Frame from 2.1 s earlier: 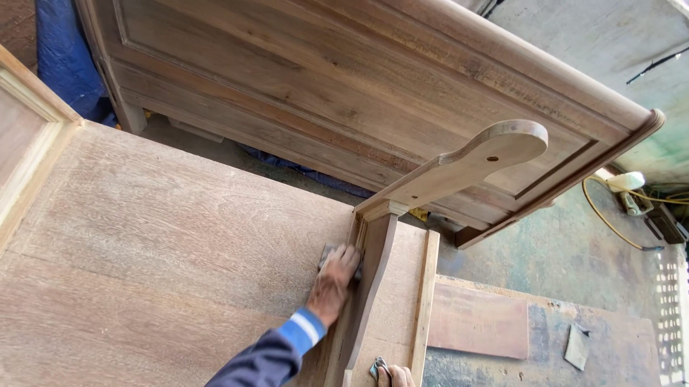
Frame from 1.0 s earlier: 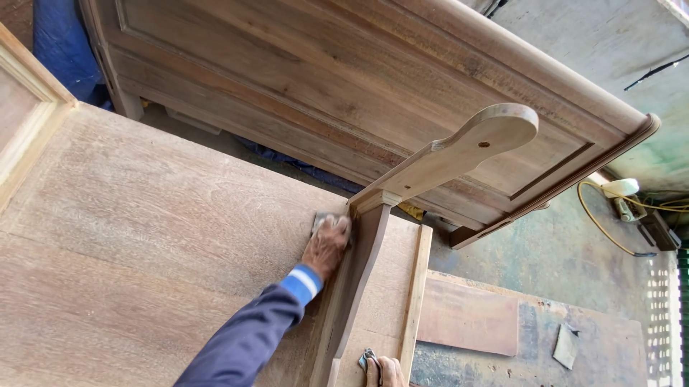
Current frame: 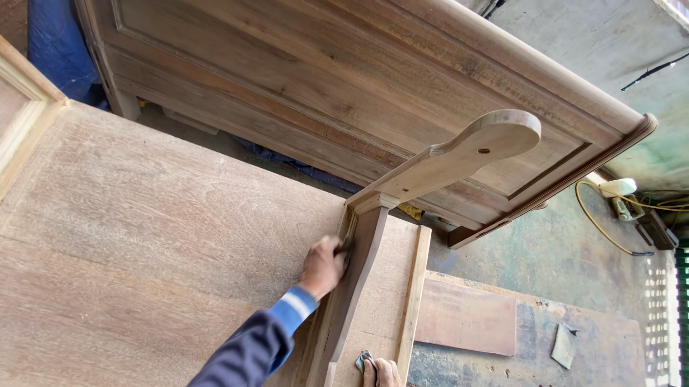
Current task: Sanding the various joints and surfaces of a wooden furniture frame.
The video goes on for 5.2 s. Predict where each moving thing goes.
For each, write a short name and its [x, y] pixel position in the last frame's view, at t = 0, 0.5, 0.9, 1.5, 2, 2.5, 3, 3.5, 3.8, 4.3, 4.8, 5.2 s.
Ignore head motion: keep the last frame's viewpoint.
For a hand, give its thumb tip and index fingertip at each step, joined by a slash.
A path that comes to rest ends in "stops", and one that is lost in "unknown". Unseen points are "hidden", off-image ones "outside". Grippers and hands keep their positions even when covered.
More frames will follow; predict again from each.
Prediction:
dark gray folded sandpaper: [343, 250] [348, 241] [343, 275] [328, 282] [337, 262] [346, 243] [323, 277] [338, 244] [334, 286] [340, 270] [344, 266] [322, 360]
small light blue folded sandpaper: [363, 360] [371, 354] [376, 350] [372, 355] [371, 353] [371, 353] [369, 353] [365, 353] [369, 351] stops
left hand: [339, 251]/[340, 245] [344, 248]/[346, 238] [339, 277]/[345, 267] [314, 296]/[316, 300] [336, 230]/[346, 214] [334, 249]/[345, 241] [327, 276]/[336, 280] [332, 239]/[330, 241] [335, 274]/[333, 271] [337, 288]/[344, 269] [336, 285]/[344, 263] [316, 354]/[314, 357]

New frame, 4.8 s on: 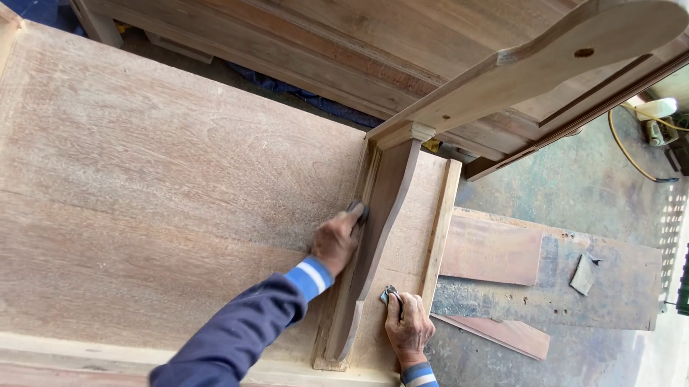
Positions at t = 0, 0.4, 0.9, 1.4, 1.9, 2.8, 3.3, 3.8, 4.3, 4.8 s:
dark gray folded sandpaper: [357, 213] [338, 305] [333, 247] [330, 242] [332, 242] [336, 249] stops
small light blue folded sandpaper: [389, 295] [388, 295] [408, 248] [374, 184] [393, 163] [369, 217] [375, 210] [370, 210] [367, 194] [359, 265]
left hand: [349, 232]/[358, 210] [332, 300]/[330, 302] [328, 243]/[330, 230] [330, 248]/[330, 236] [332, 248]/[331, 234] stops
right hand: [393, 295]/[400, 297] [394, 294]/[400, 297] [410, 243]/[408, 240] [378, 189]/[373, 191] [395, 163]/[389, 168] [375, 211]/[373, 215] [379, 214]/[378, 216] [370, 221]/[367, 228] [371, 199]/[370, 201] [368, 260]/[365, 265]

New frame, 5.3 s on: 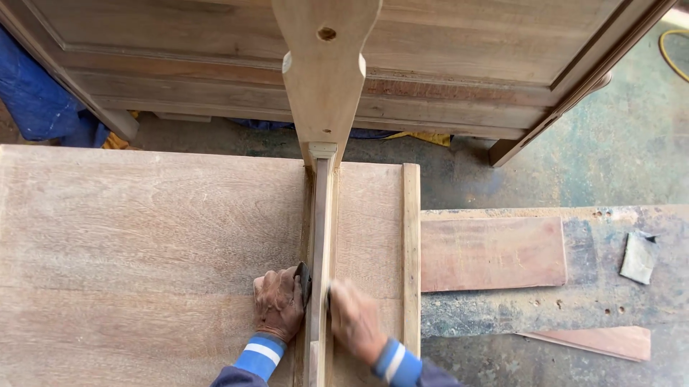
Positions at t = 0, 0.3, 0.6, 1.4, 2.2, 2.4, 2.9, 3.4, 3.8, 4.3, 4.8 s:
small light blue folded sandpaper: [329, 295] [329, 194] [331, 218] outside [344, 320] [343, 315] [336, 263] [335, 190] [376, 165] [363, 159] [384, 161]
right hand: [336, 285]/[332, 282] [332, 188]/[334, 196] [335, 222]/[334, 225] outside [351, 321]/[352, 310] [353, 313]/[349, 303] [349, 261]/[343, 264] [343, 201]/[337, 205] [379, 177]/[379, 183] [368, 164]/[369, 171] [380, 164]/[377, 174]

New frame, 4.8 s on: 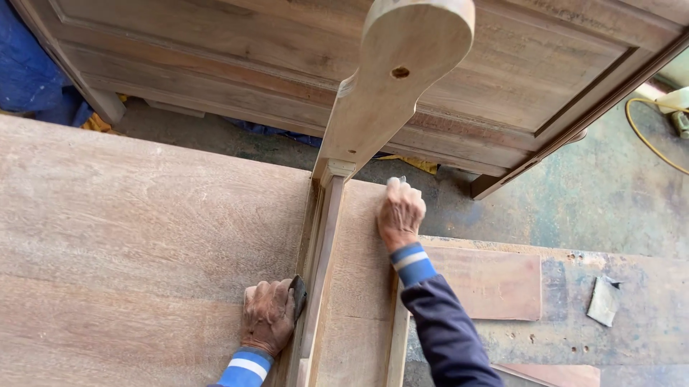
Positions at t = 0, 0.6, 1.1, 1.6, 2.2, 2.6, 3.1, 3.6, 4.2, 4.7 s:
dark gray folded sandpaper: [298, 293] [297, 293] [297, 293] [297, 291] [296, 289] [295, 290] [296, 289] [300, 287] [296, 294] [343, 383]
small light blue folded sandpaper: [396, 182] [363, 247] [357, 233] [344, 319] [402, 316] [411, 196] [401, 206] [382, 349] [345, 347] [386, 360]
left hand: [291, 293]/[292, 280] [291, 292]/[291, 279] [291, 293]/[291, 280] [291, 289]/[292, 278] [291, 288]/[292, 276] [291, 288]/[292, 276] [291, 288]/[292, 275] [295, 287]/[295, 274] [293, 286]/[290, 279] [327, 372]/[328, 364]
right hand: [392, 184]/[387, 194] [370, 247]/[374, 254] [361, 237]/[366, 240] [362, 319]/[345, 315] [398, 328]/[402, 325] [414, 202]/[414, 204] [403, 210]/[405, 213] [392, 344]/[390, 338] [356, 350]/[352, 345] [391, 374]/[393, 368]

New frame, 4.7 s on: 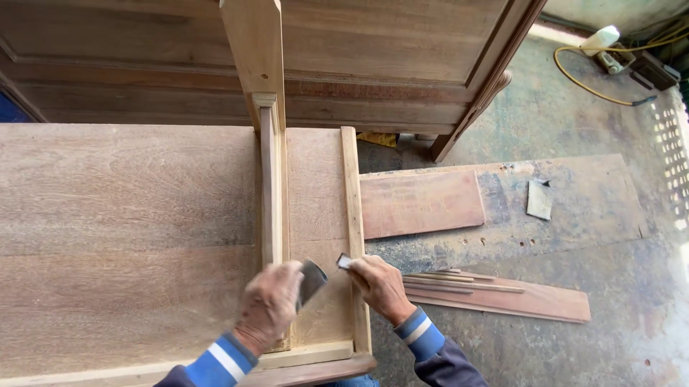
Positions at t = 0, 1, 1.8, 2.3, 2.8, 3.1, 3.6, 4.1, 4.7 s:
dark gray folded sandpaper: [309, 282] [360, 291] [266, 307] [265, 315] [261, 314] [259, 315] [258, 318] [259, 311] [266, 295]
small light blue folded sandpaper: [346, 262] [417, 238] [328, 183] [319, 200] [305, 256] stops
left hand: [293, 274]/[293, 270] [356, 289]/[353, 288] [259, 316]/[250, 326] [262, 327]/[251, 334] [259, 333]/[249, 336] [257, 333]/[247, 337] [258, 335]/[247, 340] [258, 328]/[249, 333] [262, 302]/[252, 307]
right hand: [352, 272]/[353, 268] [424, 235]/[422, 230] [325, 198]/[323, 196] [323, 190]/[325, 189] [321, 252]/[308, 250] [312, 255]/[301, 250] [313, 265]/[299, 257] [331, 297]/[313, 289] [322, 274]/[303, 257]

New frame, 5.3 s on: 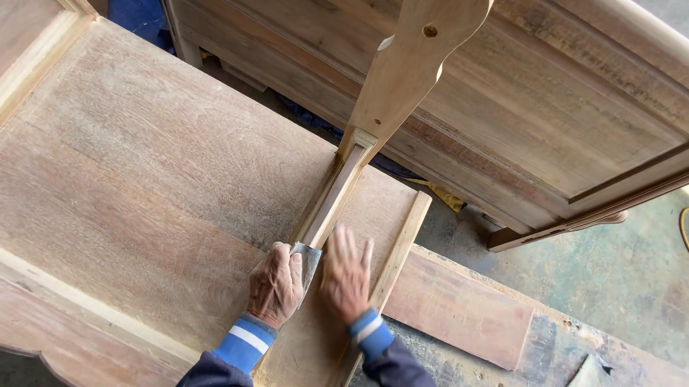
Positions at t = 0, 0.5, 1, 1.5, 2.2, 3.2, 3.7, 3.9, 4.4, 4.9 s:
small light blue folded sandpaper: hidden hidden hidden hidden [372, 198] [400, 255] [427, 216] [406, 240] [393, 238] [380, 269]
right hand: [339, 260]/[335, 228] [331, 265]/[327, 248] [337, 258]/[336, 230] [303, 321]/[301, 289] [367, 226]/[366, 198] [380, 268]/[410, 246] [409, 227]/[429, 212] [389, 254]/[413, 232] [383, 250]/[393, 230] [375, 276]/[373, 263]

